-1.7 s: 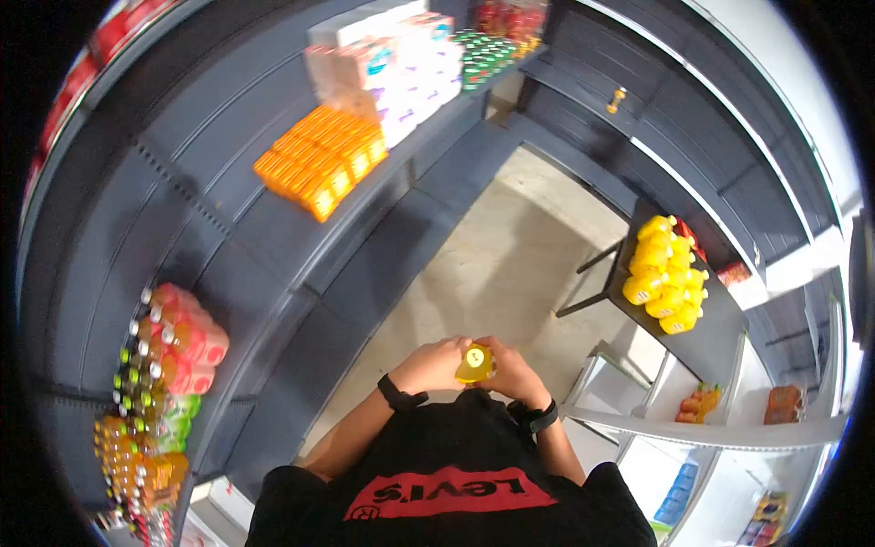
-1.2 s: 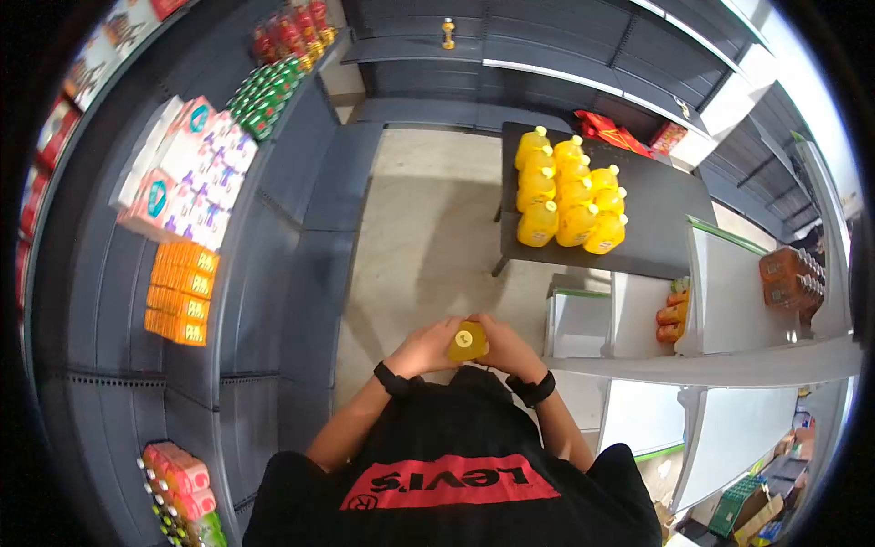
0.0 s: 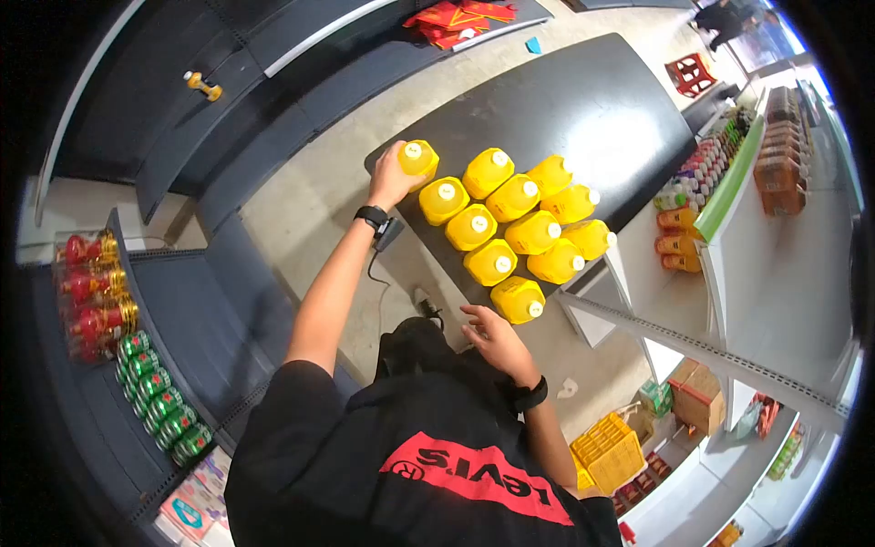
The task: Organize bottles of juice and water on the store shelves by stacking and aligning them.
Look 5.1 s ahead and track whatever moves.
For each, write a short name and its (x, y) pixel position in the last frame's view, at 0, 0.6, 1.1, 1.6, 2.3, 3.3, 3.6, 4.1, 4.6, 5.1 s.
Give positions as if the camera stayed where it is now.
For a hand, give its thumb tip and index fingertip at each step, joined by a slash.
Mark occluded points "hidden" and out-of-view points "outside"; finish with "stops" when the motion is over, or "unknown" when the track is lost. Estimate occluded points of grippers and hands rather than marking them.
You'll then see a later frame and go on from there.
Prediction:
yellow juice bottle: (517, 299) (517, 299) (520, 301) (498, 407) outside outside stops
left hand: (426, 174)/(406, 142) (425, 240)/(418, 228) (527, 316)/(510, 287) (515, 421)/(489, 414) outside outside outside (484, 540)/(473, 539) (577, 403)/(567, 392) (577, 321)/(555, 300)
right hand: (463, 329)/(463, 308) (535, 314)/(523, 287) (538, 316)/(522, 291) (515, 419)/(487, 414) outside outside outside (475, 531)/(465, 525) (571, 372)/(564, 354) (569, 284)/(570, 265)

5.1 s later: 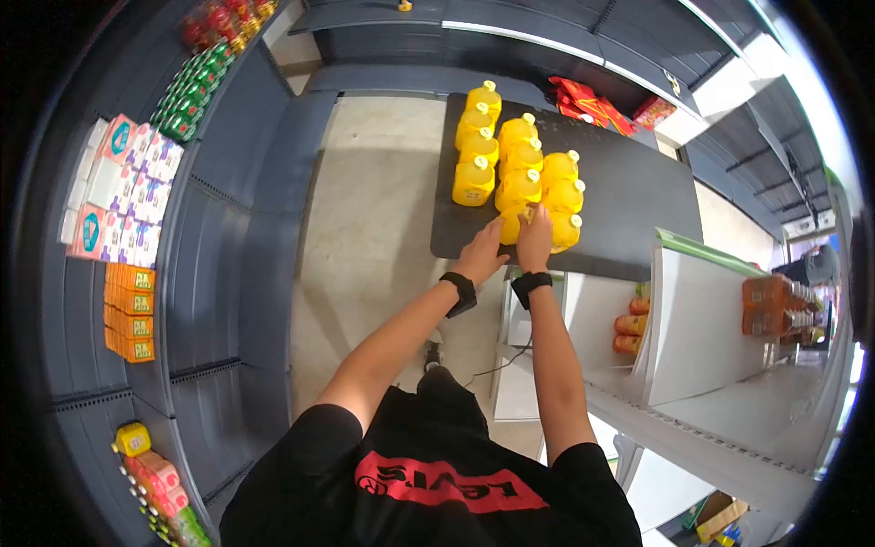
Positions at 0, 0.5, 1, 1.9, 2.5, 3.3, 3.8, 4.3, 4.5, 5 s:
yellow juice bottle: (515, 223) (348, 314) (203, 449) (140, 441) stops
yellow juice bottle: (562, 230) (562, 230) (562, 230) (562, 230) (562, 230) (562, 230) (556, 232) (493, 257) (398, 301) (247, 444)
left hand: (507, 259)/(501, 218) (352, 329)/(329, 305) (204, 472)/(183, 469) (144, 457)/(138, 464) (170, 459)/(163, 456) (341, 351)/(344, 342) (542, 249)/(541, 214) (482, 263)/(484, 237) (386, 315)/(379, 292) (254, 460)/(229, 457)
right hand: (520, 218)/(530, 204) (329, 328)/(325, 312) (210, 463)/(179, 452) (141, 452)/(126, 441) (169, 443)/(159, 436) (339, 346)/(336, 329) (559, 245)/(579, 223) (494, 273)/(499, 234) (404, 319)/(392, 287) (253, 449)/(231, 443)

